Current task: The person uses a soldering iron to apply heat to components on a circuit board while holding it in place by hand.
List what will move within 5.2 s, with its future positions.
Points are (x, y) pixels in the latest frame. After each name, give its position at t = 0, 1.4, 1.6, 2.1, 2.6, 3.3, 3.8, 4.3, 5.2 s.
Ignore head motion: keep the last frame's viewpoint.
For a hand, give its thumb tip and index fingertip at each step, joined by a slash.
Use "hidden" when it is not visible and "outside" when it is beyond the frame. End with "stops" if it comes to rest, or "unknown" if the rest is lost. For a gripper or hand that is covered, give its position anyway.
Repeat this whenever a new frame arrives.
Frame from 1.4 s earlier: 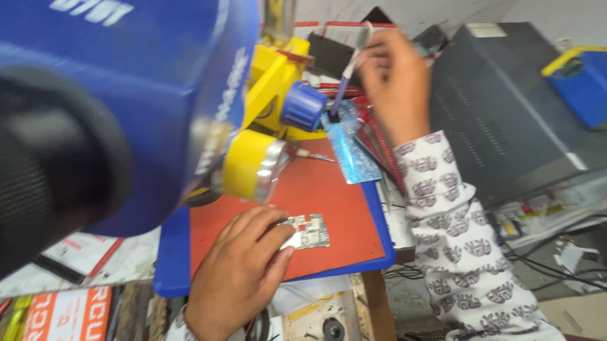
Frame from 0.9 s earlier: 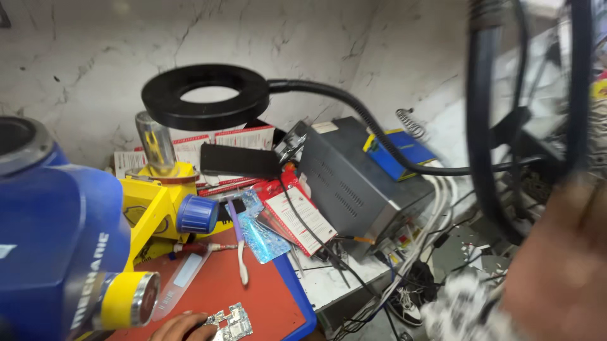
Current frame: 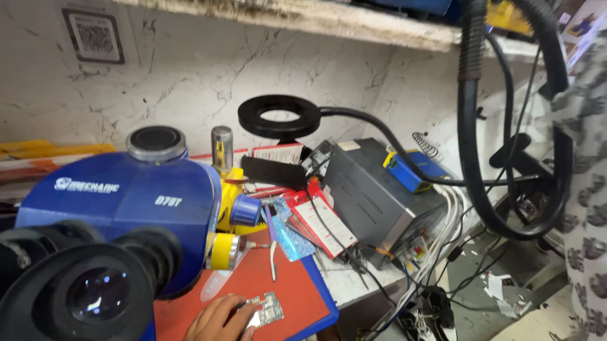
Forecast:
right hand: (380, 261)/(375, 247) (315, 314)/(311, 305) (314, 316)/(308, 308) (311, 317)/(308, 307) (312, 311)/(309, 304) (311, 313)/(308, 309) (311, 311)/(308, 307) stops

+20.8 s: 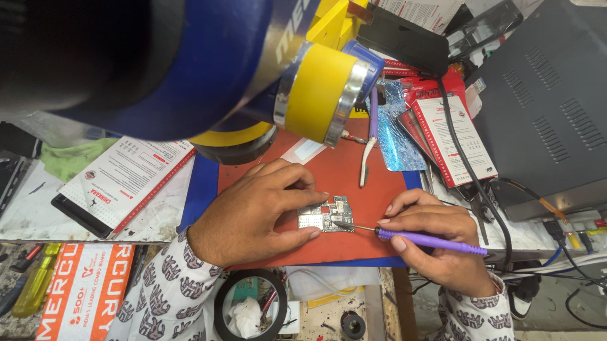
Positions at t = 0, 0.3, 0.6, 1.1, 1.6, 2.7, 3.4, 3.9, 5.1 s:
left hand: (312, 238)/(322, 202) (312, 238)/(323, 201) (312, 237)/(323, 201) (312, 238)/(323, 201) (313, 237)/(323, 201) (311, 238)/(322, 203) (313, 238)/(323, 203) (313, 239)/(323, 203) (313, 219)/(316, 197)
right hand: (391, 240)/(383, 225) (392, 240)/(383, 225) (392, 240)/(383, 225) (392, 238)/(383, 221) (394, 235)/(386, 217) (394, 239)/(386, 222) (395, 236)/(386, 220) (398, 237)/(389, 223) (401, 241)/(395, 227)

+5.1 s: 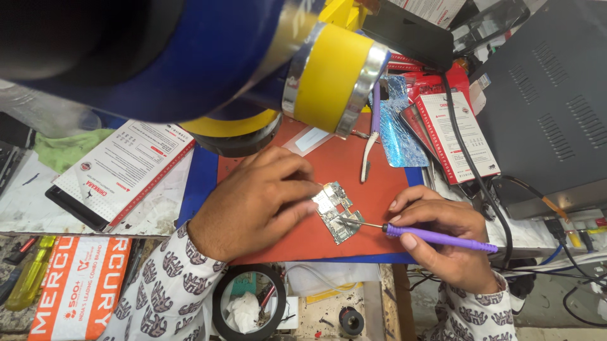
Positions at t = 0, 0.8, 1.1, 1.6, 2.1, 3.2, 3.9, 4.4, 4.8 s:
left hand: (315, 215)/(318, 192) (328, 242)/(333, 183) stops
right hand: (403, 238)/(397, 224) (396, 236)/(392, 224) stops

